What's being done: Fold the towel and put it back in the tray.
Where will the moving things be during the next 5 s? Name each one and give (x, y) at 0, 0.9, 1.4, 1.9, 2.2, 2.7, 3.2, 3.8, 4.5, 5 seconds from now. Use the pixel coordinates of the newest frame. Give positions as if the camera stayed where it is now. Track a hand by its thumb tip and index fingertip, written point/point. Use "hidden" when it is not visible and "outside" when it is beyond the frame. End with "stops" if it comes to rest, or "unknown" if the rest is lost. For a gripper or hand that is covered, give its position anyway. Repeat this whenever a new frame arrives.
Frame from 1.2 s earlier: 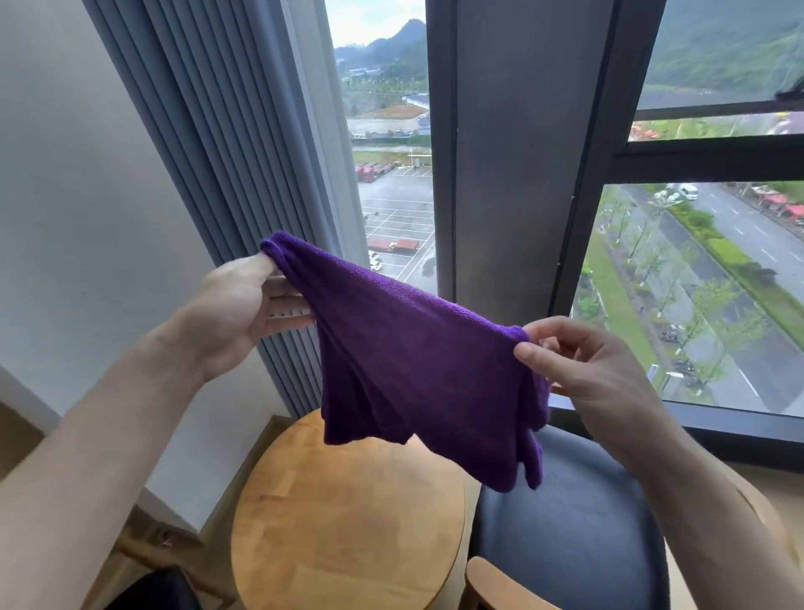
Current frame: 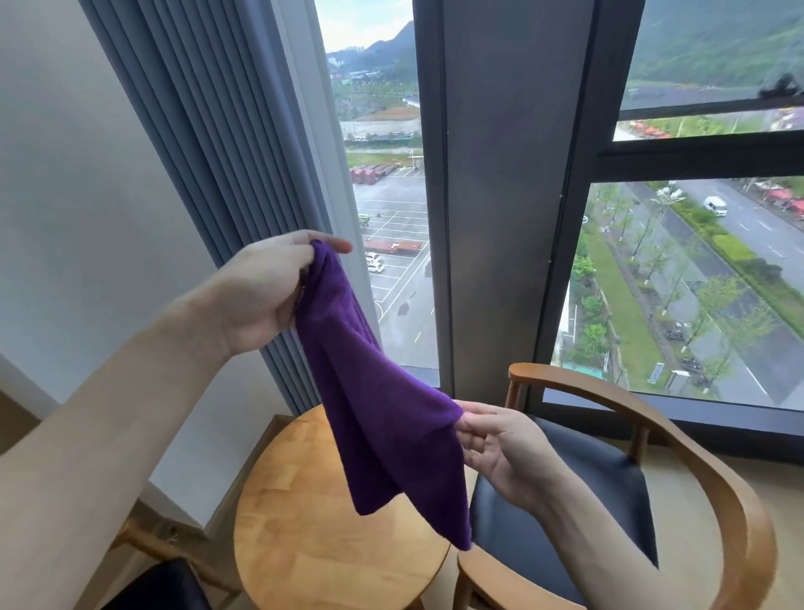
purple towel: (381, 409) (459, 354) (450, 365) (432, 383) (383, 385) (398, 318) (434, 366) (420, 350) (384, 186) (428, 490)
left hand: (311, 263)/(353, 254) (353, 296)/(356, 265) (335, 238)/(344, 240) (363, 209)/(379, 159) (314, 245)/(334, 205) (241, 275)/(253, 255) (286, 272)/(287, 283) (395, 240)/(407, 225) (239, 21)/(307, 51) (397, 388)/(409, 397)
right hand: (455, 424)/(437, 409) (576, 291)/(559, 301) (559, 316)/(577, 312) (494, 420)/(503, 445) (464, 383)/(466, 401) (555, 211)/(536, 186) (547, 247)/(548, 247) (488, 239)/(445, 181) (487, 12)/(446, 72) (473, 409)/(471, 411)

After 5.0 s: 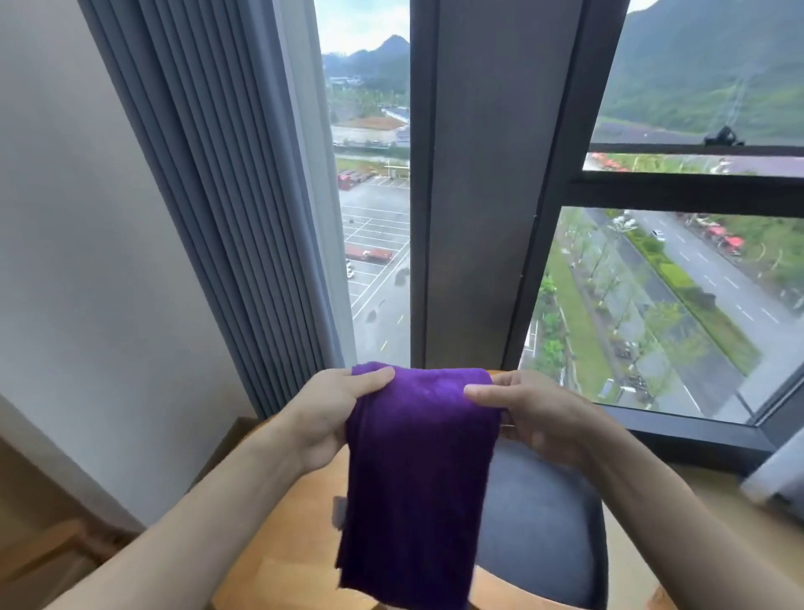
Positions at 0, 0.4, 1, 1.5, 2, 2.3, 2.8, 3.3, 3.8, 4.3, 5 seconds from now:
purple towel: (417, 478) (461, 446) (546, 436) (563, 524) outside outside outside outside outside outside outside
left hand: (390, 382)/(400, 392) (454, 444)/(423, 379) (511, 401)/(516, 401) (559, 504)/(549, 476) outside/(787, 536) outside outside outside outside outside outside
right hand: (461, 403)/(457, 406) (511, 453)/(501, 380) (600, 429)/(590, 416) (602, 501)/(588, 479) outside outside outside outside outside outside outside

